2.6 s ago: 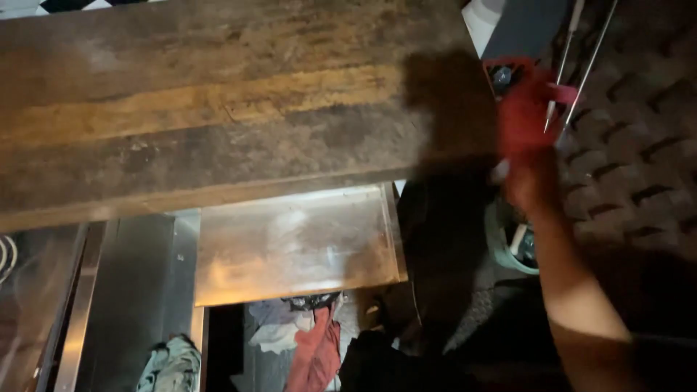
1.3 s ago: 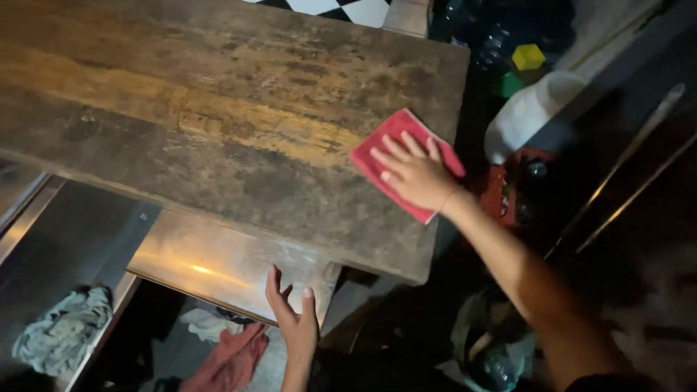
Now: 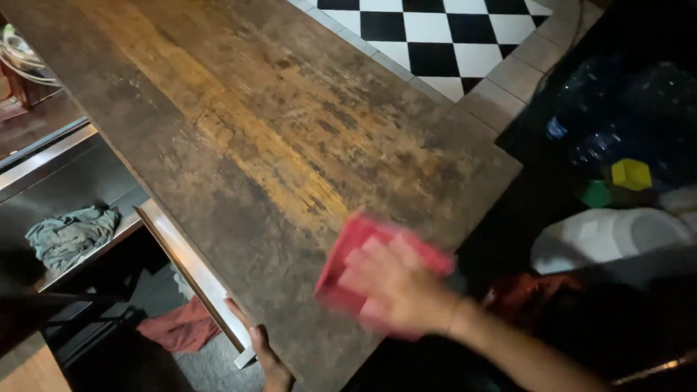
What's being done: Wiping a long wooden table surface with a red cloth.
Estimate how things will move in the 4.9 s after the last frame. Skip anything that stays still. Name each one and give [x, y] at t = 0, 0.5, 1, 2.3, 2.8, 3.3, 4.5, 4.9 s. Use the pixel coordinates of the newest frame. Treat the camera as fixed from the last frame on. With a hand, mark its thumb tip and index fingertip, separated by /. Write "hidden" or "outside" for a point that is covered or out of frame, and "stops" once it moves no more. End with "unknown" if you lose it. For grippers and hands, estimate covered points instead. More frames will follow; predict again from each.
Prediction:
red cleaning cloth: [379, 275] [374, 285] [392, 264] [439, 117] [457, 155] [440, 178] [432, 198] [419, 236]
right hand: [371, 302]/[353, 270] [366, 322]/[338, 300] [392, 303]/[356, 286] [428, 134]/[404, 114] [437, 193]/[408, 164] [425, 212]/[390, 195] [416, 218]/[396, 218] [410, 266]/[380, 240]

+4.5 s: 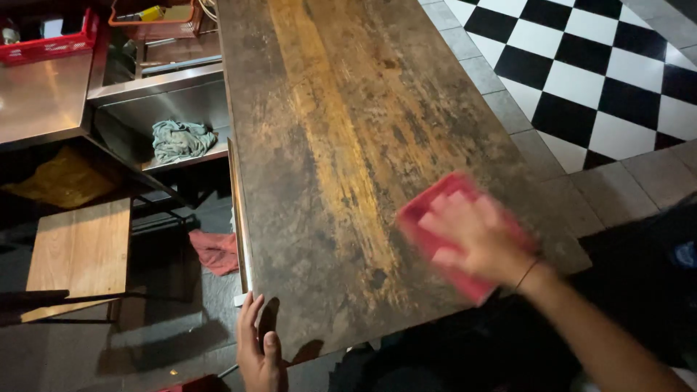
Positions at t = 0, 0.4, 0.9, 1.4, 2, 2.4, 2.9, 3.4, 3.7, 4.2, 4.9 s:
red cleaning cloth: [465, 236] [434, 266] [427, 279] [427, 272] [416, 246] [384, 254] [353, 240] [308, 228] [300, 246] [306, 211] [355, 113]
left hand: [270, 334]/[261, 300] [264, 332]/[258, 300] [266, 325]/[260, 302] [260, 323]/[258, 299] [256, 329]/[255, 303] [253, 329]/[251, 301] [249, 334]/[247, 298] [237, 359]/[226, 311] [230, 385]/[222, 326] [238, 391]/[225, 340] [247, 364]/[249, 341]
right hand: [439, 248]/[421, 239] [412, 290]/[395, 251] [406, 314]/[384, 276] [405, 303]/[384, 265] [393, 271]/[377, 237] [372, 271]/[366, 261] [332, 264]/[318, 254] [292, 259]/[281, 250] [294, 287]/[262, 273] [299, 244]/[278, 232] [325, 136]/[320, 123]

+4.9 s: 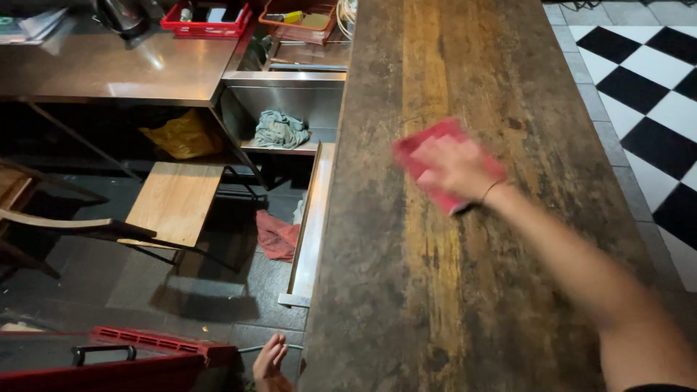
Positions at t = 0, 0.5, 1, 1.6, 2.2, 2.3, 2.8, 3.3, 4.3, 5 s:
red cleaning cloth: [449, 166] [476, 240] [491, 331] [553, 338] [605, 322] [596, 331] [539, 274] [461, 227] [403, 192] [414, 161]
left hand: [269, 366]/[277, 343] [285, 375]/[281, 344] [273, 362]/[287, 333] [268, 355]/[283, 328] [265, 356]/[284, 328] [268, 356]/[284, 328] [271, 355]/[287, 331] [270, 357]/[284, 330] [276, 380]/[270, 350] [274, 386]/[266, 358]
right hand: [413, 180]/[410, 164] [448, 254]/[444, 249] [469, 355]/[453, 307] [519, 347]/[518, 302] [573, 317]/[584, 282] [537, 324]/[552, 287] [493, 274]/[494, 255] [418, 241]/[418, 215] [378, 201]/[365, 197] [386, 177]/[376, 163]

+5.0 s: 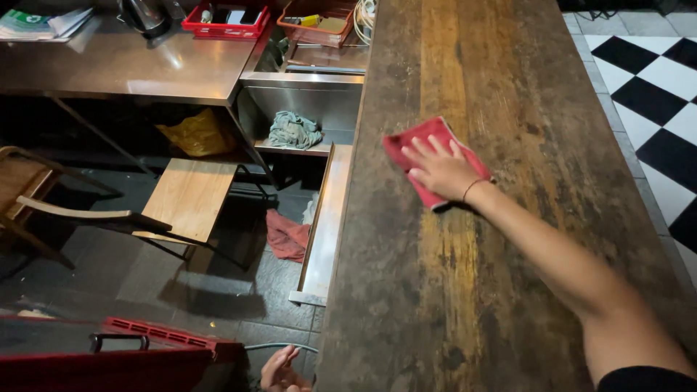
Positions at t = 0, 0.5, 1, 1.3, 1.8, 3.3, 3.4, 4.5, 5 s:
red cleaning cloth: [437, 163] [449, 215] [492, 292] [530, 317] [569, 369] [529, 328] [497, 344] [527, 302] [490, 275]
left hand: [289, 386]/[280, 357] [280, 367]/[280, 342] [280, 347]/[282, 323] [283, 345]/[287, 322] [285, 337]/[291, 318] [306, 342]/[313, 323] [304, 342]/[313, 322] [292, 349]/[300, 336] [281, 356]/[288, 340]
right hand: [408, 179]/[397, 164] [430, 229]/[412, 214] [471, 304]/[452, 277] [505, 319]/[503, 294] [539, 362]/[538, 322] [498, 331]/[486, 292] [472, 360]/[457, 319] [514, 325]/[489, 294] [476, 298]/[451, 268]

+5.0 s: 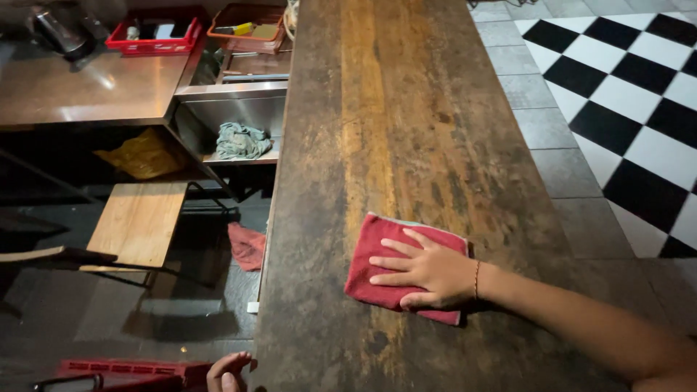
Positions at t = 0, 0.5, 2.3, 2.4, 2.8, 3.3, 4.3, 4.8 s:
red cleaning cloth: [408, 267] [317, 300] [486, 134] [406, 198] [518, 178] [537, 257] [545, 309] [521, 287]
left hand: [225, 375]/[234, 357] [218, 387]/[219, 363] unknown
right hand: [397, 291]/[371, 266] [315, 326]/[284, 307] [452, 131]/[463, 112] [384, 224]/[375, 182] [489, 187]/[492, 159] [509, 261]/[510, 235] [521, 314]/[512, 287] [503, 292]/[480, 275]

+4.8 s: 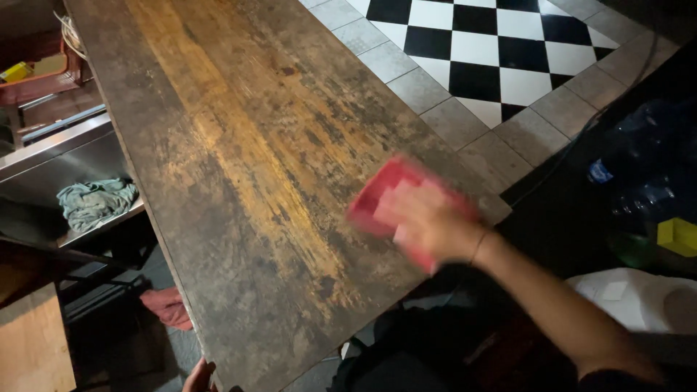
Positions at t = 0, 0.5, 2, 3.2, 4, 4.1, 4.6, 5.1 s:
red cleaning cloth: [413, 211] [385, 228] [241, 321] [272, 333] [422, 185] [427, 174] [441, 166] [448, 173]
right hand: [401, 223]/[378, 217] [353, 239]/[356, 261] [252, 377]/[205, 362] [278, 376]/[234, 356] [396, 202]/[381, 177] [399, 192]/[388, 167] [425, 183]/[413, 157] [423, 186]/[413, 158]

